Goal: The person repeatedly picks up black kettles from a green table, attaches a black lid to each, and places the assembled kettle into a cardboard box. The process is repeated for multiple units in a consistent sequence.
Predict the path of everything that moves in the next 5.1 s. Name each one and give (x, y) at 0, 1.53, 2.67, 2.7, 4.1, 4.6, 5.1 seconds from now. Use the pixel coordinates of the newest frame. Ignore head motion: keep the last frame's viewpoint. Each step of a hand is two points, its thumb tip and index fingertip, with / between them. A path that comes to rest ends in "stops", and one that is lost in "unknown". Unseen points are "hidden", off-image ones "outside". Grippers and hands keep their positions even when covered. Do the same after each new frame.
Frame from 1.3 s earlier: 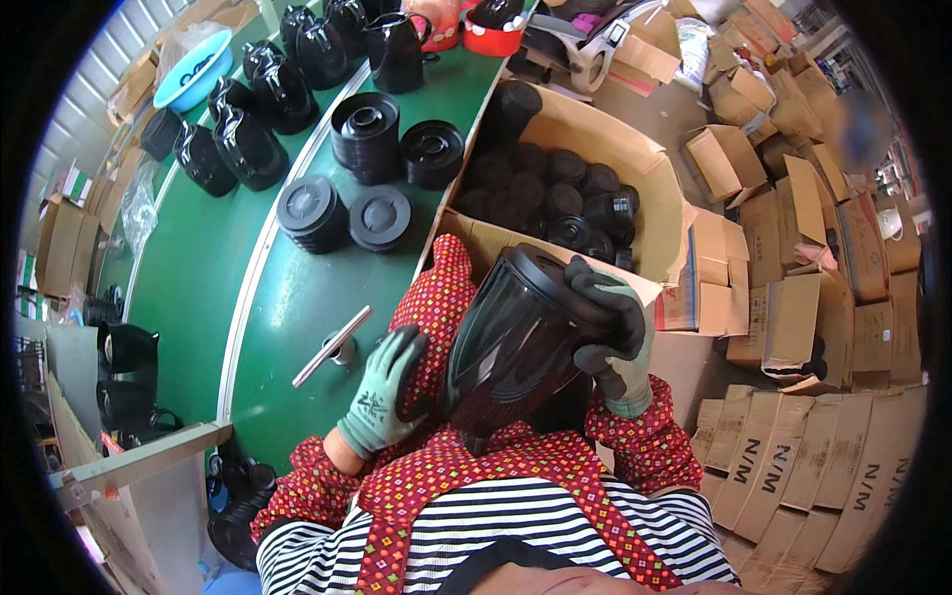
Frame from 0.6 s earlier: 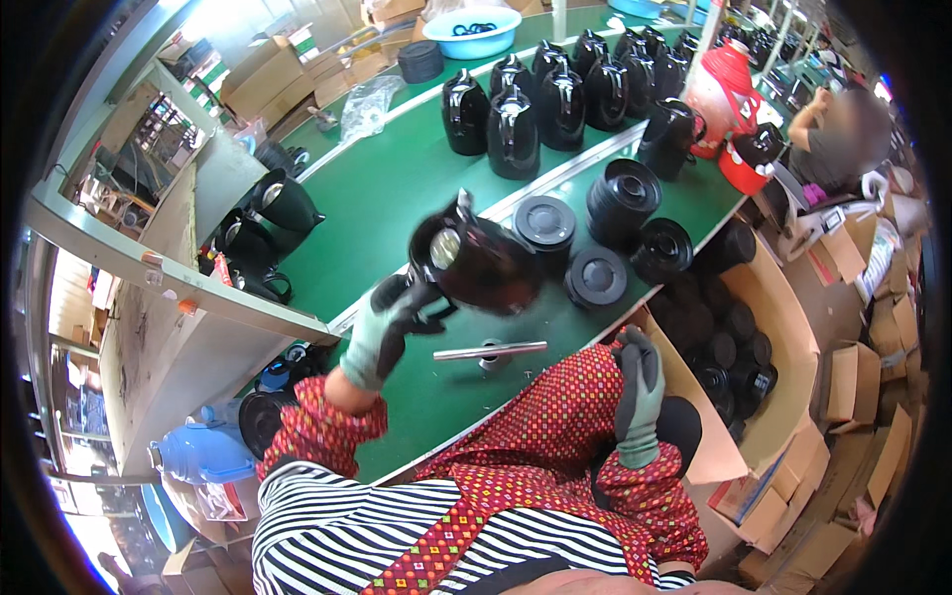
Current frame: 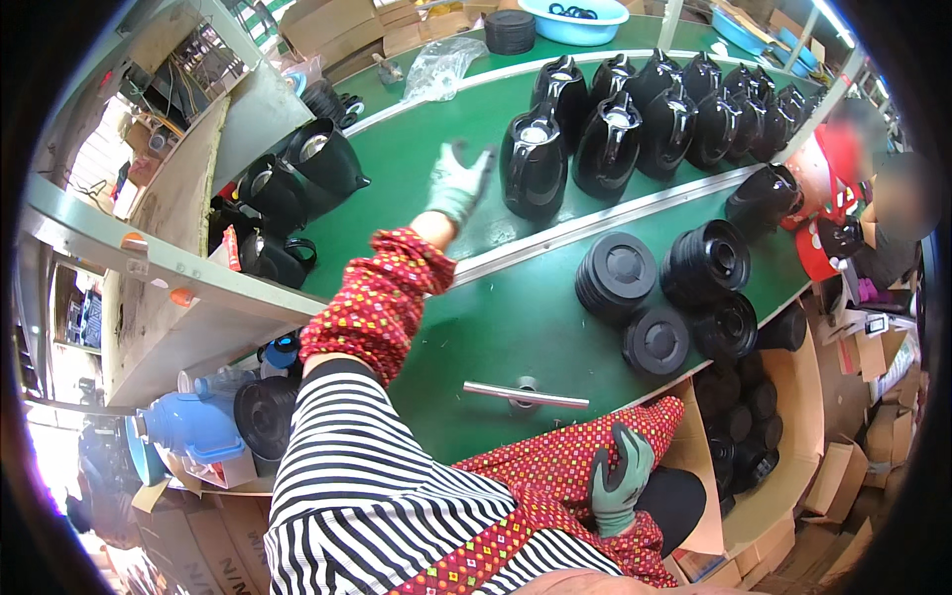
glossy black kettle: (327, 161) (634, 493) (542, 416) (540, 419) (628, 510) (623, 501) (613, 519)
round black lid: (656, 341) (656, 341) (668, 415) (661, 438) (681, 544) (677, 549) (667, 580)
left hand: (488, 148)/(456, 140) (549, 435)/(577, 353) (520, 410)/(544, 396) (525, 412)/(549, 398) (594, 482)/(621, 433) (578, 469)/(608, 424) (577, 489)/(623, 455)
right hand: (605, 455)/(618, 431) (679, 530)/(666, 479) (646, 443)/(690, 376) (646, 465)/(693, 394) (715, 535)/(705, 475) (677, 566)/(721, 501) outside/(722, 540)

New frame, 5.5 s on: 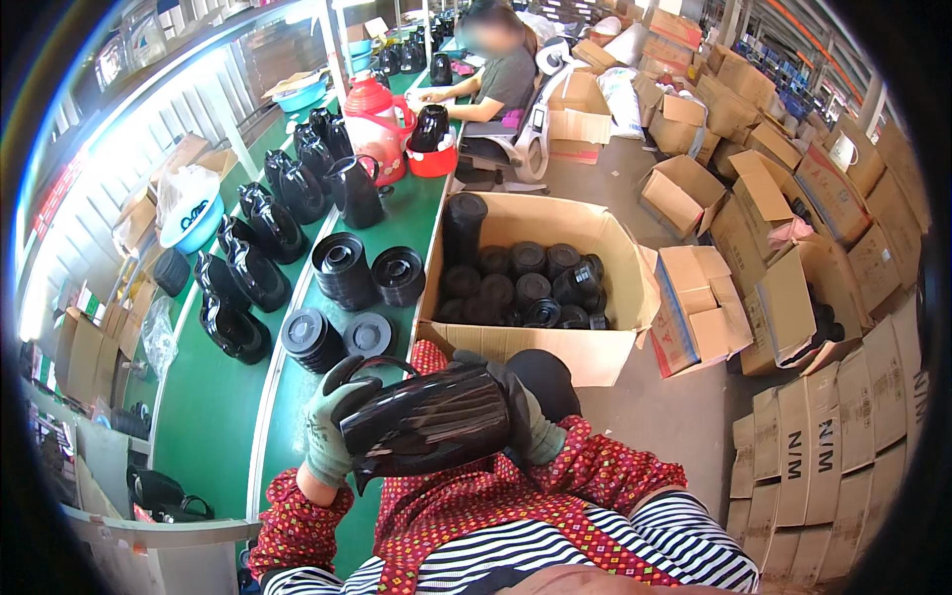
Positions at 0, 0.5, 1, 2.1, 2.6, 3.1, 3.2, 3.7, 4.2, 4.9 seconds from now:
glossy black kettle: (428, 421) (436, 429) (406, 417) (428, 407) (437, 400) (506, 423) (486, 435) (447, 386) (470, 389) (436, 367)
round black lid: (509, 408) (491, 405) (474, 403) hidden hidden (510, 364) (482, 387) (446, 372) (470, 387) (446, 374)
metal T-handle wrench: (328, 455) (328, 455) (328, 455) (328, 455) (328, 455) (344, 442) (345, 440) (394, 348) (436, 317) (445, 367)
left hand: (387, 417)/(380, 386) (412, 421)/(424, 396) (331, 399)/(341, 380) (427, 459)/(432, 415) (458, 443)/(388, 343) (364, 464)/(329, 418) (348, 468)/(323, 426) (381, 394)/(375, 361) (438, 349)/(455, 328) (528, 418)/(539, 384)
right hand: (500, 361)/(458, 356) (468, 472)/(435, 398) (465, 379)/(460, 352) (456, 435)/(435, 414) (494, 417)/(497, 366) (504, 366)/(507, 357) (477, 392)/(483, 377) (478, 349)/(457, 361) (443, 357)/(427, 350) (420, 383)/(407, 390)

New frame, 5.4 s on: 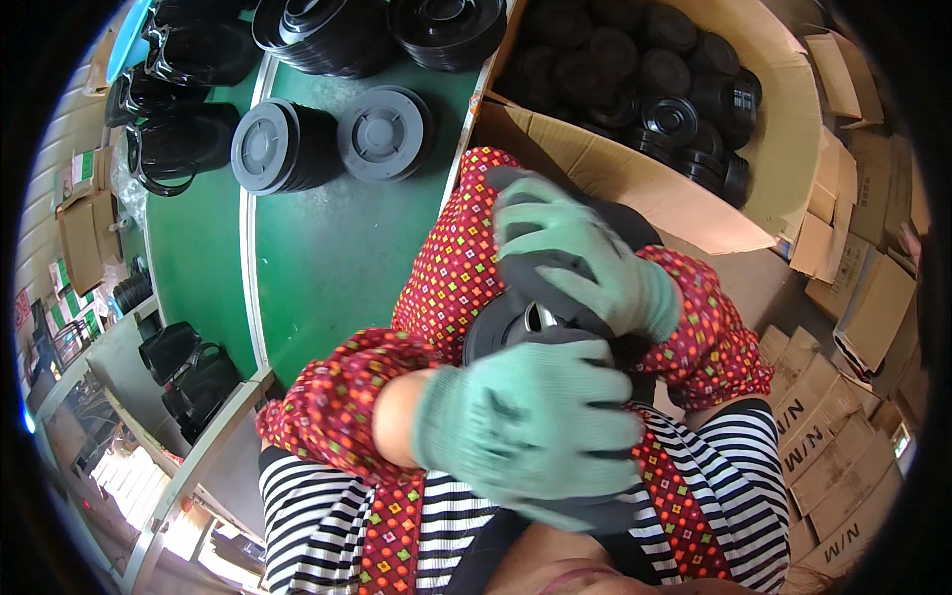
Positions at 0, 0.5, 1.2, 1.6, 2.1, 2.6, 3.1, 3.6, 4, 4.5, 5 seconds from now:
glossy black kettle: (513, 342) (513, 342) (513, 342) (513, 342) (526, 399) (279, 304) (156, 162) (159, 142) stops
glossy black kettle: (170, 351) (170, 351) (170, 351) (170, 351) (170, 351) (170, 351) (170, 351) (170, 351) (155, 323) (159, 343) (427, 292)
round black lid: (524, 330) (524, 330) (524, 330) (524, 330) (539, 335) (343, 281) hidden hidden hidden hidden hidden
metal T-handle wrench: (541, 315) (535, 300) (528, 281) (554, 266) (370, 233) (349, 264) (319, 310) stops
left hand: (580, 501)/(595, 460) (558, 431)/(563, 263) (494, 322)/(514, 233) (509, 274)/(519, 229) (362, 266)/(350, 254) (324, 390)/(309, 342) (171, 167)/(180, 166) (154, 248)/(141, 295) (161, 303)/(158, 319) (221, 334)/(194, 331) (306, 337)/(265, 273)
right hand: (516, 308)/(500, 273) (561, 337)/(526, 271) (532, 342)/(556, 247) (550, 315)/(580, 231) (560, 364)/(581, 300) (404, 186)/(385, 189) (406, 270)/(378, 233) (404, 257)/(390, 238) (403, 264)/(384, 238) (230, 295)/(243, 192) (522, 319)/(473, 252)

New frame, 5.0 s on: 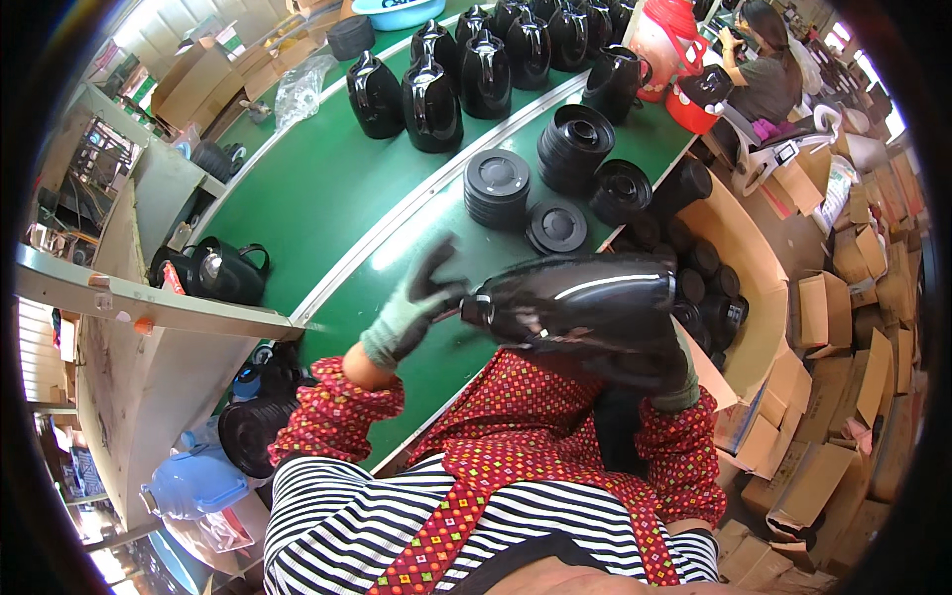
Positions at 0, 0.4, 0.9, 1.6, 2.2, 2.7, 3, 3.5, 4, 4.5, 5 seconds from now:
glossy black kettle: (577, 312) (496, 343) (462, 323) (559, 361) (592, 342) (598, 359) (586, 353) (604, 351) (573, 362) (577, 367) (610, 356)
round black lid: (558, 226) (558, 226) (562, 229) (649, 378) (671, 351) (657, 375) (673, 371) (680, 367) (658, 378) (667, 386) (672, 358)
left hand: (461, 298)/(450, 240) (477, 327)/(502, 304) (444, 317)/(470, 300) (540, 341)/(567, 330) (540, 341)/(552, 295) (553, 329)/(557, 286) (526, 342)/(539, 298) (527, 325)/(533, 274) (524, 336)/(545, 320) (536, 353)/(549, 321) (554, 342)/(542, 292)
right hand: (650, 324)/(611, 303) (554, 307)/(531, 276) (551, 251)/(568, 198) (645, 429)/(664, 327) (682, 341)/(679, 296) (688, 332)/(647, 309) (665, 407)/(688, 322) (682, 385)/(700, 310) (683, 393)/(682, 326) (670, 423)/(687, 335) (689, 339)/(676, 297)

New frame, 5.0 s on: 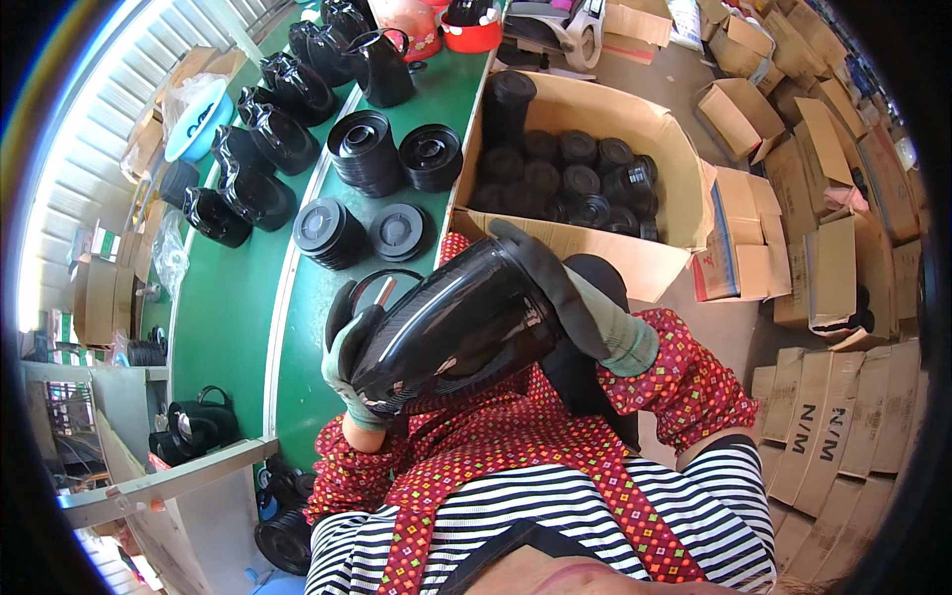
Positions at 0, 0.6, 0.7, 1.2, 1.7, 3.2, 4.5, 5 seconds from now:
glossy black kettle: (454, 324) (456, 348) (454, 347) (465, 348) (452, 352) (420, 329) (438, 329) (538, 325)
round black lid: (531, 280) (539, 314) (546, 316) (546, 331) (533, 331) hidden hidden (572, 258)
left hand: (414, 339)/(372, 308) (403, 338)/(373, 294) (405, 340)/(375, 296) (416, 343)/(394, 295) (423, 360)/(415, 309) (399, 310)/(385, 266) (461, 369)/(433, 280) (439, 380)/(397, 320)
right hand: (517, 256)/(492, 222) (518, 261)/(489, 257) (531, 263)/(491, 261) (524, 320)/(493, 269) (556, 359)/(521, 261) (500, 312)/(517, 248) (521, 346)/(533, 245) (568, 256)/(567, 242)

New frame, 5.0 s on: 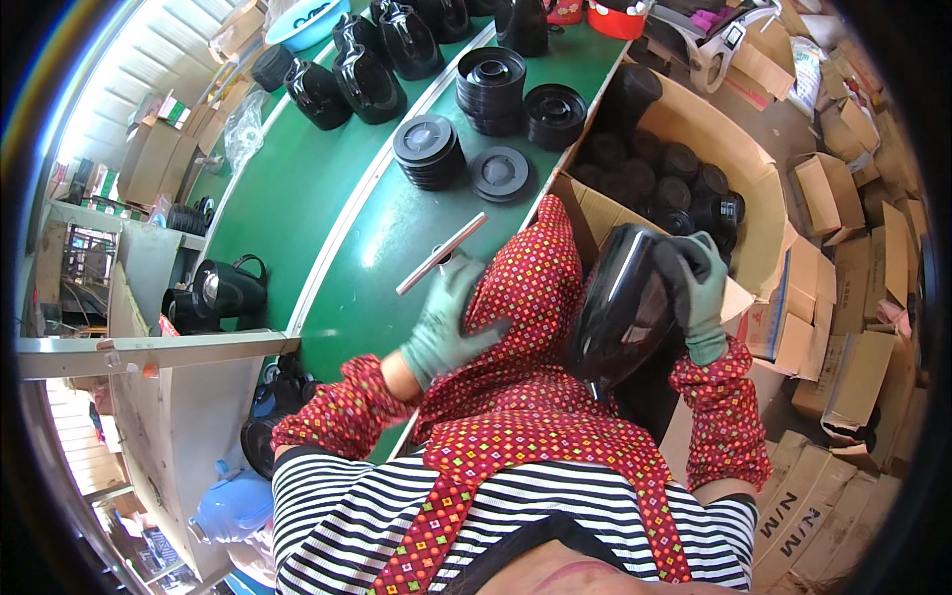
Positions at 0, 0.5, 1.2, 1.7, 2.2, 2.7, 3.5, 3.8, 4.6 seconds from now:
glossy black kettle: (622, 308) (594, 299) (622, 314) (611, 298) (600, 282) (600, 282) (559, 242) (386, 192) (328, 133)
round black lid: (665, 259) (590, 284) hidden hidden (585, 284) (585, 284) hidden hidden hidden
metal T-handle wrench: (442, 254) (479, 232) hidden hidden (581, 257) (597, 246) (440, 262) stops
left hand: (500, 330)/(483, 256) (456, 269)/(457, 222) (617, 268)/(649, 250) (666, 265)/(657, 187) (574, 227)/(580, 221) (591, 231)/(598, 227) (488, 335)/(475, 257) (364, 252)/(372, 241) (253, 250)/(206, 267)
right hand: (663, 256)/(665, 243) (610, 301)/(598, 266) (596, 237)/(593, 229) (554, 253)/(546, 222) (598, 264)/(601, 225) (607, 247)/(620, 218) (628, 194)/(613, 171) (521, 215)/(519, 194) (501, 258)/(492, 231)

